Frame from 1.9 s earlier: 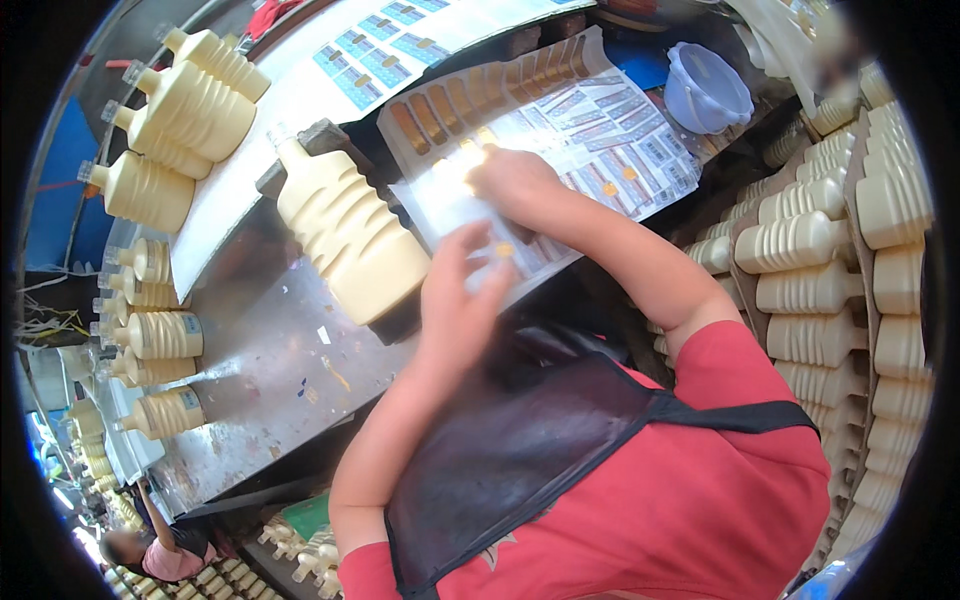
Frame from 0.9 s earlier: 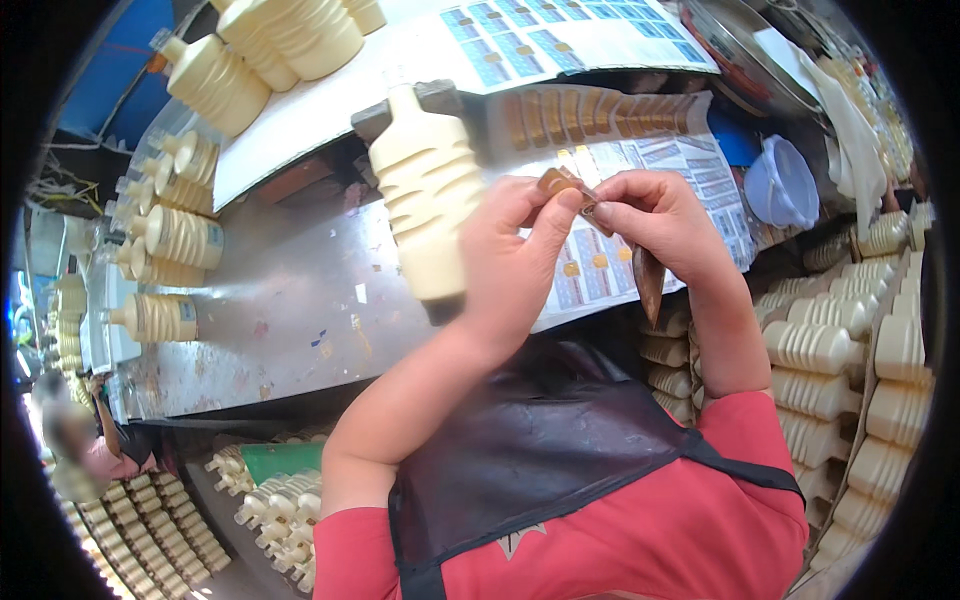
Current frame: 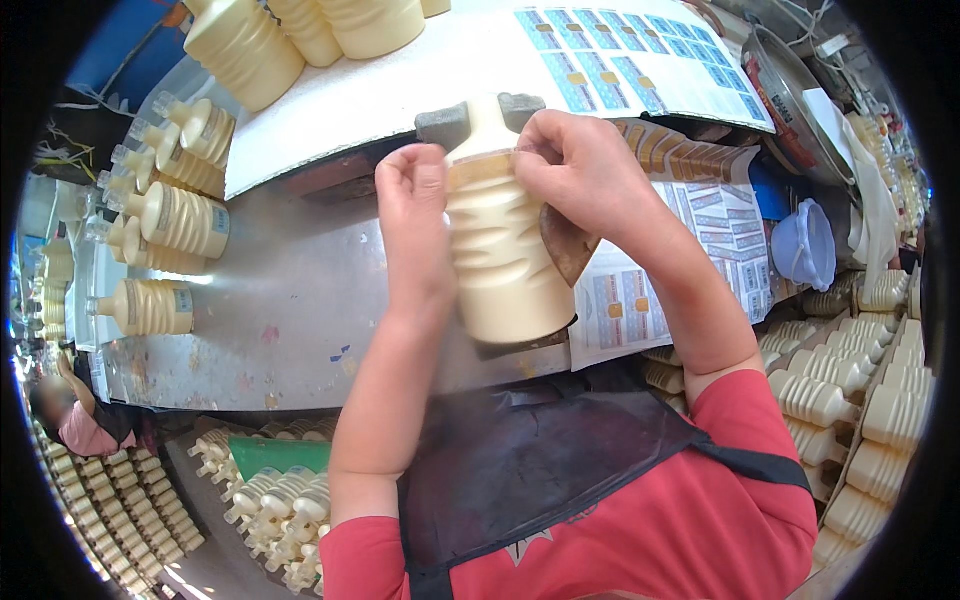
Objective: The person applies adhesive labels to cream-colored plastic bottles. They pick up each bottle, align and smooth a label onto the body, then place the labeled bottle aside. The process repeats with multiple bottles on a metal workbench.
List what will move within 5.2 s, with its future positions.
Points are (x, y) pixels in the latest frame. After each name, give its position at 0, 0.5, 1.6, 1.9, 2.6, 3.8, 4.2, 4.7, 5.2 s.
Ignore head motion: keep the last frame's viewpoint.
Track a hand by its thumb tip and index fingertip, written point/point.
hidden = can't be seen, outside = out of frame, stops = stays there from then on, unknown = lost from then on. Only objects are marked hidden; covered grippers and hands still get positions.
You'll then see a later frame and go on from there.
cream ribbed bottle: (502, 240) (502, 240) (516, 236) stops
gold label strip: (482, 169) (483, 169) (497, 168) (493, 169) (500, 172) (502, 172) (491, 174) (496, 173) (485, 181)
brown flat scraper: (567, 243) (564, 245) (563, 244) (558, 243) (574, 238) (581, 234) (556, 251) (571, 239) (581, 269)
left hand: (444, 156)/(431, 156) (455, 159)/(450, 150) (470, 153)/(458, 140) (465, 153)/(460, 141) (474, 153)/(463, 144) (470, 157)/(462, 141) (473, 156)/(462, 141) (467, 150)/(457, 141) (462, 160)/(450, 141)
right hand: (522, 157)/(524, 152) (512, 162)/(522, 155) (516, 154)/(509, 144) (513, 154)/(512, 146) (532, 144)/(514, 143) (550, 135)/(511, 143) (510, 158)/(508, 149) (542, 135)/(510, 145) (519, 183)/(515, 153)

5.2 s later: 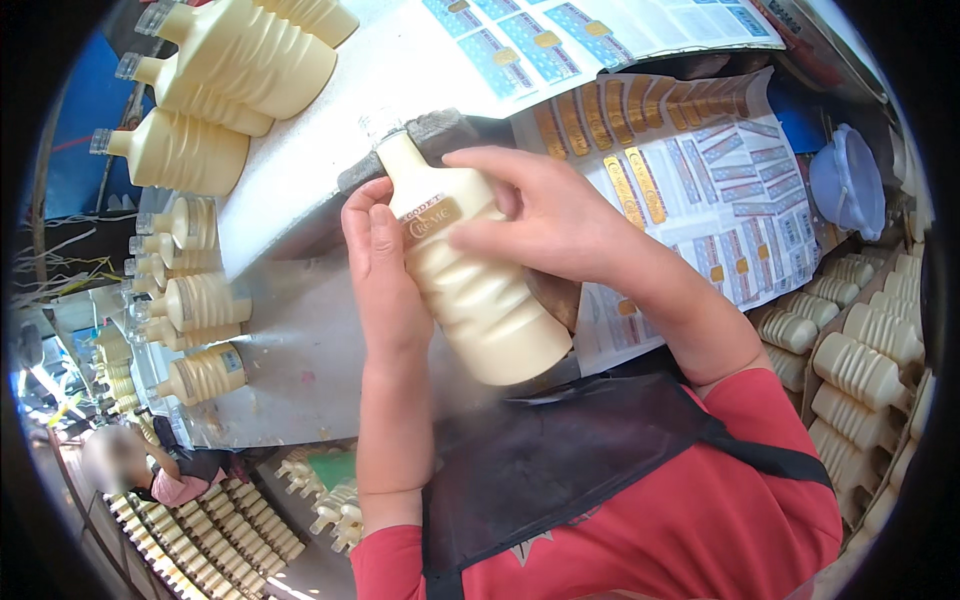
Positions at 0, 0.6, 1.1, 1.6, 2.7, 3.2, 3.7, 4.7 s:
gold label strip: (430, 220) (442, 211) (441, 208) (438, 198) (620, 80) hidden hidden (434, 213)
brown flat scraper: (555, 294) (548, 268) (556, 270) (528, 261) (734, 172) (816, 75) hidden (571, 266)
left hand: (399, 206)/(390, 182) (406, 198)/(397, 180) (400, 209)/(400, 181) (403, 200)/(405, 180) (406, 232)/(391, 193) (417, 244)/(389, 202) (433, 244)/(379, 200) (375, 224)/(373, 216)
right hand: (457, 221)/(457, 175) (462, 172)/(449, 169) (467, 189)/(456, 162) (447, 171)/(448, 157) (659, 55)/(654, 49) (814, 25)/(824, 34) unknown

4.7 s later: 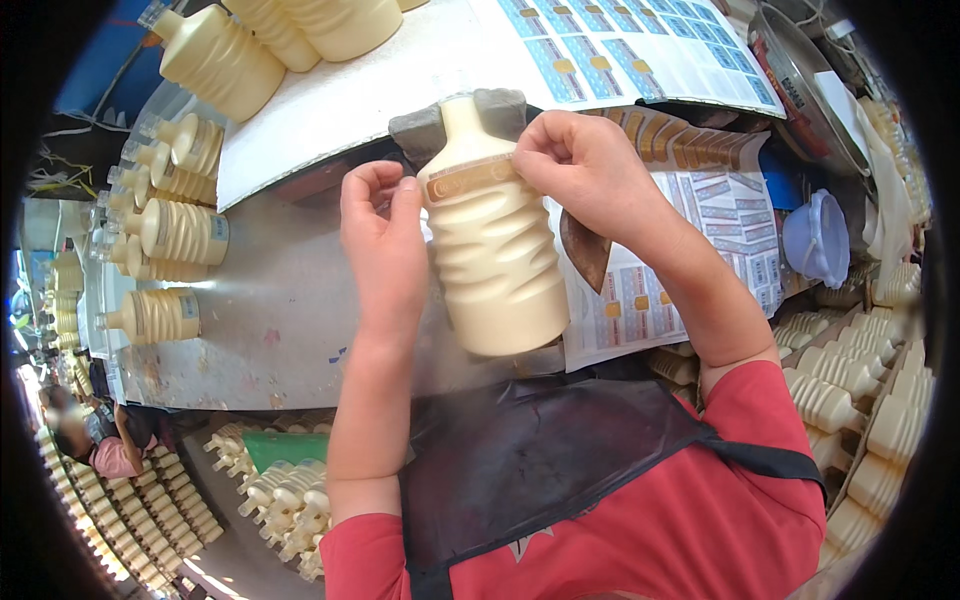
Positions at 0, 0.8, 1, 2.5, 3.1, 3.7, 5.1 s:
gold label strip: (470, 178) (486, 175) (485, 177) (484, 178) (484, 177) (474, 183) (494, 175)
brown flat scraper: (585, 252) (582, 252) (574, 258) (569, 269) stops
left hand: (411, 173)/(405, 169) (468, 164)/(448, 150) (469, 165)/(447, 148) (457, 170)/(439, 151) (462, 170)/(443, 152) (403, 170)/(437, 153) (471, 186)/(441, 162)
right hand: (521, 156)/(527, 163) (516, 154)/(496, 142) (510, 157)/(496, 142) (509, 163)/(495, 143) (513, 161)/(496, 144) (500, 169)/(498, 151) (497, 172)/(507, 145)

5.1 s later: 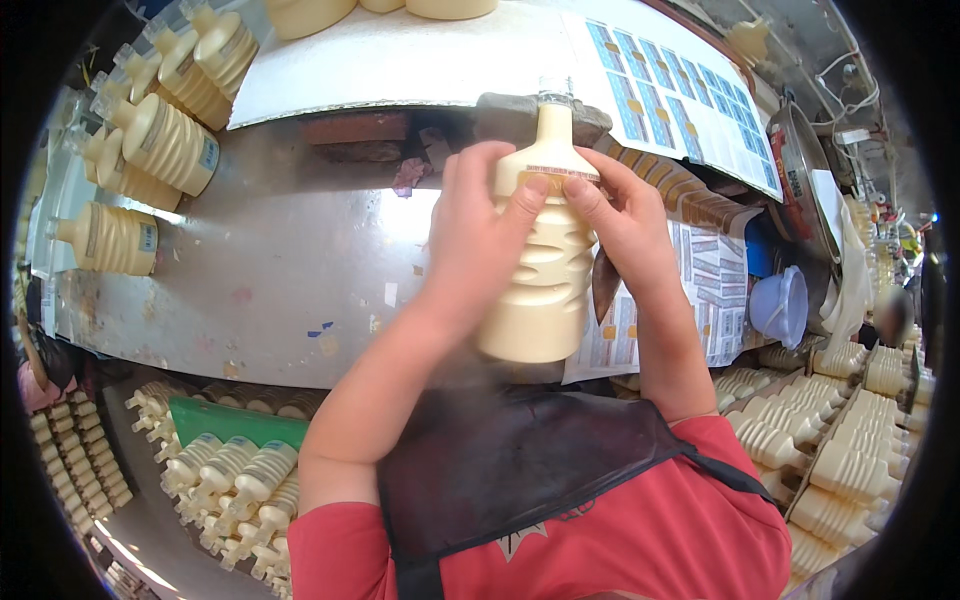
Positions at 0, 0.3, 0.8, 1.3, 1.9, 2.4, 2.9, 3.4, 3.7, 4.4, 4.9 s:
gold label strip: (557, 181) (555, 182) (550, 185) (554, 183) (535, 184) (534, 183) (536, 183) (536, 185) (541, 180) (538, 180) (524, 179)
brown flat scraper: (605, 285) (600, 285) (598, 283) (612, 278) (615, 287) (592, 287) (593, 282) (591, 281) (590, 254) (596, 184) (583, 158)
left hand: (541, 185)/(502, 152) (531, 179)/(507, 158) (498, 172)/(499, 157) (552, 233)/(484, 165) (516, 220)/(471, 152) (507, 166)/(503, 147) (504, 160)/(502, 149) (501, 161)/(505, 150) (508, 161)/(507, 148) (504, 158)/(508, 147) (492, 157)/(506, 147)
right hand: (569, 180)/(566, 158) (566, 182)/(566, 156) (564, 182)/(568, 155) (585, 170)/(573, 157) (605, 187)/(578, 161) (570, 176)/(554, 157) (575, 169)/(550, 155) (573, 172)/(550, 158) (602, 152)/(561, 158) (607, 182)/(613, 157) (595, 166)/(604, 131)

